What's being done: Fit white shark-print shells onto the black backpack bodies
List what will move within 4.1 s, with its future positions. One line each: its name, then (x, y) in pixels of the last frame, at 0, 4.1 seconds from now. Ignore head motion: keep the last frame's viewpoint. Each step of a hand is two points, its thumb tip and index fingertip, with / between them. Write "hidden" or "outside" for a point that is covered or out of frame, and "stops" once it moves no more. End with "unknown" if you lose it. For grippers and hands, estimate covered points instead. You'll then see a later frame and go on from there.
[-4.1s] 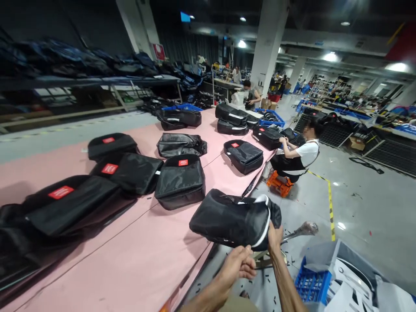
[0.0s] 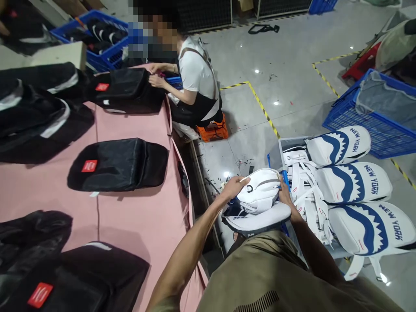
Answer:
shark-print backpack with black lining: (257, 204) (248, 214)
right hand: (279, 178)/(271, 184) (254, 148)/(261, 156)

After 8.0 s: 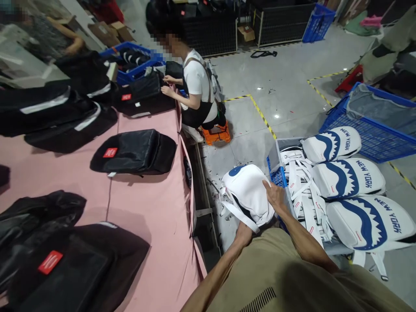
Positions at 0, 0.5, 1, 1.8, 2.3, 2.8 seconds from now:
shark-print backpack with black lining: (248, 196) (262, 191) (379, 68) (340, 147) (328, 170) (307, 148)
right hand: (262, 180)/(265, 188) (300, 171)/(292, 179) unknown

